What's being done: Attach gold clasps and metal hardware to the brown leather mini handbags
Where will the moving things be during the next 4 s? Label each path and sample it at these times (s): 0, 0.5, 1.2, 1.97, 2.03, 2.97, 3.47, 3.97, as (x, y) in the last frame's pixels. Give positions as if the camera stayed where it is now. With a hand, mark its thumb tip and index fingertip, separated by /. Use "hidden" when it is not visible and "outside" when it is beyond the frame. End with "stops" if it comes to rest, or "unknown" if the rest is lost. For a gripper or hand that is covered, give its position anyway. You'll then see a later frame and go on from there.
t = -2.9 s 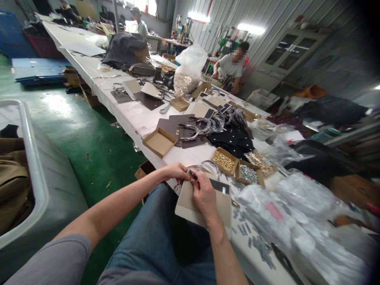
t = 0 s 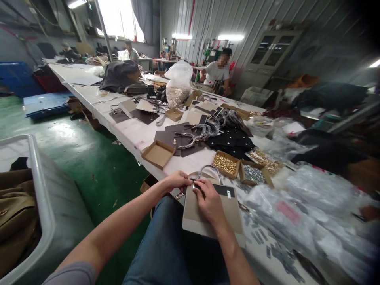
beige-lined leather handbag panel with handle and strap: (211, 211) (214, 210) (215, 211) (211, 207) (211, 208) (206, 206) (204, 206) (202, 208)
black pliers: (311, 269) (311, 269) (311, 269) outside outside (207, 183) (204, 181) (202, 180)
left hand: (195, 185)/(189, 186) (196, 189)/(193, 186) (201, 191)/(194, 189) (197, 190)/(191, 188) (197, 190)/(191, 188) (192, 190)/(189, 188) (191, 191)/(188, 188) (189, 188)/(186, 188)
right hand: (197, 189)/(193, 183) (197, 188)/(193, 183) (254, 213)/(251, 201) unknown

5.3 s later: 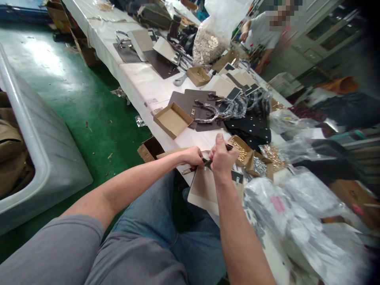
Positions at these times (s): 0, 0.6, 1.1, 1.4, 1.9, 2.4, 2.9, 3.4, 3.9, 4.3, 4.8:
beige-lined leather handbag panel with handle and strap: (216, 188) (238, 192) (244, 199) (245, 199) (244, 201) (245, 200) (245, 202) (254, 210) (238, 206) stops
black pliers: (220, 156) (254, 161) (265, 175) (259, 173) (258, 173) (256, 173) (257, 177) (280, 195) (268, 200) (263, 195) (260, 188)
left hand: (203, 168)/(200, 165) (222, 171)/(216, 168) (222, 178)/(222, 174) (224, 176)/(222, 172) (224, 178)/(223, 175) (225, 178)/(223, 174) (226, 178)/(225, 174) (231, 186)/(228, 181) (220, 186)/(219, 184) (223, 182)/(215, 180) (226, 182)/(215, 180)
right hand: (220, 134)/(218, 152) (265, 136)/(257, 159) (278, 152)/(264, 171) (267, 151)/(255, 168) (268, 153)/(258, 171) (263, 153)/(252, 170) (272, 161)/(256, 176) (309, 182)/(285, 198) (282, 184)/(265, 198) (271, 176)/(258, 191) (266, 166)/(257, 183)

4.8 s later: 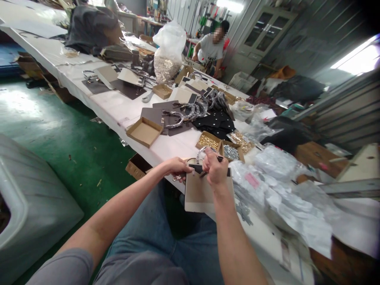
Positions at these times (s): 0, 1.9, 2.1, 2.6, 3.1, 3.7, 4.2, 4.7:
beige-lined leather handbag panel with handle and strap: (208, 188) (216, 191) (214, 190) (214, 189) (214, 191) (218, 192) (219, 195) (219, 196)
black pliers: (212, 167) (202, 165) (215, 167) (228, 185) (232, 187) (231, 183) (226, 181) (223, 178)
left hand: (196, 172)/(188, 173) (192, 173)/(190, 178) (192, 172)/(189, 176) (201, 171)/(199, 171) (206, 175)/(201, 177) (207, 174)/(201, 180) (205, 175)/(199, 181) (203, 174)/(195, 179)
right hand: (209, 148)/(211, 164) (201, 147)/(204, 162) (221, 150)/(219, 168) (228, 168)/(225, 184) (231, 171)/(228, 187) (239, 171)/(233, 189) (236, 170)/(227, 186) (227, 164)/(224, 181)

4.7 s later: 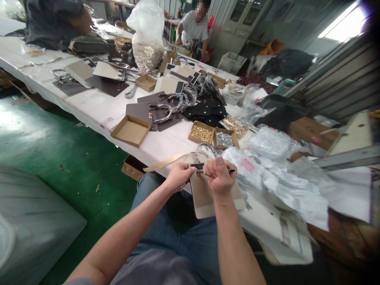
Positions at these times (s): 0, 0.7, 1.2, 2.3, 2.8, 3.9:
black pliers: (216, 172) (215, 169) (217, 171) (216, 180) (213, 167) (212, 167)
right hand: (218, 157)/(217, 175) (219, 151)/(218, 171) (225, 152)/(220, 171) (235, 167)/(222, 183) (222, 145)/(218, 167) (219, 145)/(219, 165)

